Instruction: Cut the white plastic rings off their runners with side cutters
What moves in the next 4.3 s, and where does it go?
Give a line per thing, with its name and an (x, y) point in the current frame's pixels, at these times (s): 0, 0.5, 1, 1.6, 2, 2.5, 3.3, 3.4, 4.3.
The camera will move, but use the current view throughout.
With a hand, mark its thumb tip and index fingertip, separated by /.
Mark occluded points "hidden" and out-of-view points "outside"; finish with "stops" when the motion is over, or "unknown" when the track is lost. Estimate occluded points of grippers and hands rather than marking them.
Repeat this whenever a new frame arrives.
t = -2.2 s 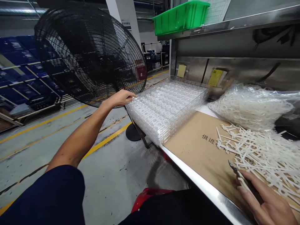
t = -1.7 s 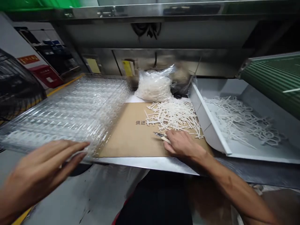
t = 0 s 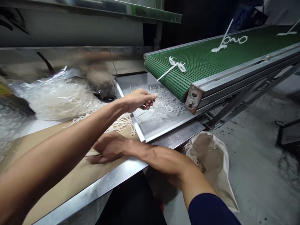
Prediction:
side cutters with beige handles: (89, 152) (93, 150) (89, 150) (95, 145) (86, 155) (73, 176) (75, 175) stops
white plastic runner with ring: (165, 106) (156, 92) (124, 121) (78, 165) (76, 157) (95, 154) (101, 152) stops
white plastic ring: hidden hidden hidden (53, 189) (33, 189) (41, 186) (44, 186) (45, 186) (45, 184)
left hand: (161, 96)/(153, 103) (142, 83)/(141, 93) unknown
right hand: (85, 163)/(100, 153) (90, 157)/(94, 146) (93, 154)/(98, 146) (97, 151)/(96, 143) (86, 161)/(85, 155) (72, 180)/(76, 186) (73, 179)/(82, 184) (73, 179)/(82, 183) (71, 177)/(81, 185)

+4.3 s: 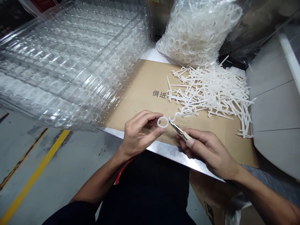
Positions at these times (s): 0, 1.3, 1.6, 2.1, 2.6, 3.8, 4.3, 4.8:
side cutters with beige handles: (182, 133) (181, 135) (181, 135) (181, 134) (179, 132) hidden hidden (195, 127)
white plastic runner with ring: (180, 114) (181, 115) (182, 116) (183, 116) (186, 112) stops
white plastic ring: (163, 122) (163, 123) (163, 123) (164, 124) (161, 122) (167, 123) (181, 138) (179, 142)
left hand: (166, 129)/(164, 117) (166, 131)/(163, 119) (166, 131)/(164, 119) (167, 131)/(165, 120) (166, 130)/(161, 119) (168, 130)/(167, 120) (181, 150)/(191, 138) (188, 147)/(180, 143)

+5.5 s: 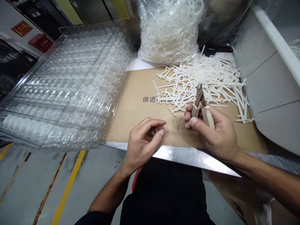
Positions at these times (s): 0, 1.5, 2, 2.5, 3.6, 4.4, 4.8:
side cutters with beige handles: (201, 104) (217, 91) (208, 97) (201, 101) (190, 113) (184, 122) (182, 123)
white plastic ring: hidden hidden hidden (156, 125) (177, 133) (175, 141) (173, 142)
left hand: (164, 129)/(166, 124) (193, 150)/(192, 148) (158, 123)/(161, 119) (157, 129)/(158, 122) (183, 139)/(177, 127) (173, 129)/(169, 140) (172, 130)/(166, 142)
right hand: (188, 118)/(186, 112) (203, 103)/(204, 94) (197, 107)/(198, 99) (190, 112)/(191, 104) (180, 136)/(179, 126) (176, 144)/(175, 134) (175, 143)/(175, 134)

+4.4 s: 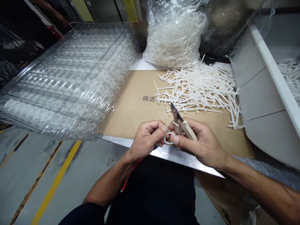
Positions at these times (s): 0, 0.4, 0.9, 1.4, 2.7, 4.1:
side cutters with beige handles: (179, 121) (177, 122) (181, 115) stops
white plastic ring: (169, 138) (168, 139) (170, 136) (170, 135) (165, 129) (169, 132)
left hand: (168, 127)/(164, 137) (168, 128)/(160, 139) (168, 128)/(165, 136) (167, 128)/(167, 135) (163, 132)/(162, 123) (168, 136)/(169, 127)
right hand: (169, 140)/(170, 131) (169, 139)/(169, 132) (171, 135)/(172, 127) (170, 134)/(171, 125) (175, 128)/(174, 128) (172, 131)/(171, 124)

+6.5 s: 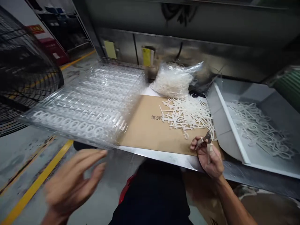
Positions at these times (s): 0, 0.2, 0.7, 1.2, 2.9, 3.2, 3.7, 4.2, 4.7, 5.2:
side cutters with beige handles: (206, 141) (216, 152) (211, 152) (212, 152) (215, 150) (211, 150) (218, 153) (205, 151) (172, 150) (169, 140)
white plastic runner with ring: (186, 133) (186, 133) (184, 131) (180, 129) (165, 134) (160, 133) (163, 133) (163, 135) (163, 136) (160, 130)
left hand: (102, 161)/(99, 152) (164, 146)/(169, 139) (180, 132)/(181, 132) (179, 133)/(179, 134) (167, 138)/(165, 134) (160, 135)/(159, 133) (160, 135)/(160, 134) (160, 139)/(159, 134) (159, 140)/(158, 133) (157, 136)/(154, 128)
right hand: (211, 149)/(199, 139) (219, 160)/(210, 148) (213, 161)/(206, 148) (212, 159)/(206, 147) (212, 150)/(207, 144) (216, 156)/(209, 145) (222, 159)/(211, 151) (206, 160)/(200, 145) (175, 155)/(167, 151) (171, 143)/(168, 148)

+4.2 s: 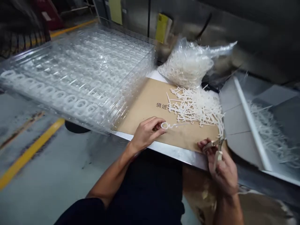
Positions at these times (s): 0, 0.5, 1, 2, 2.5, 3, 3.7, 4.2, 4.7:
side cutters with beige handles: (217, 150) (181, 144) (178, 133) (182, 134) stops
white plastic runner with ring: (170, 126) (176, 125) (168, 117) (175, 120) (177, 121) stops
left hand: (167, 129)/(166, 124) (166, 131)/(166, 123) (163, 126)/(161, 116) (166, 129)/(165, 121) (170, 130)/(166, 121) (170, 130)/(168, 121) stops
right hand: (219, 160)/(211, 142) (185, 150)/(174, 145) (181, 136)/(175, 141) (187, 138)/(180, 142) stops

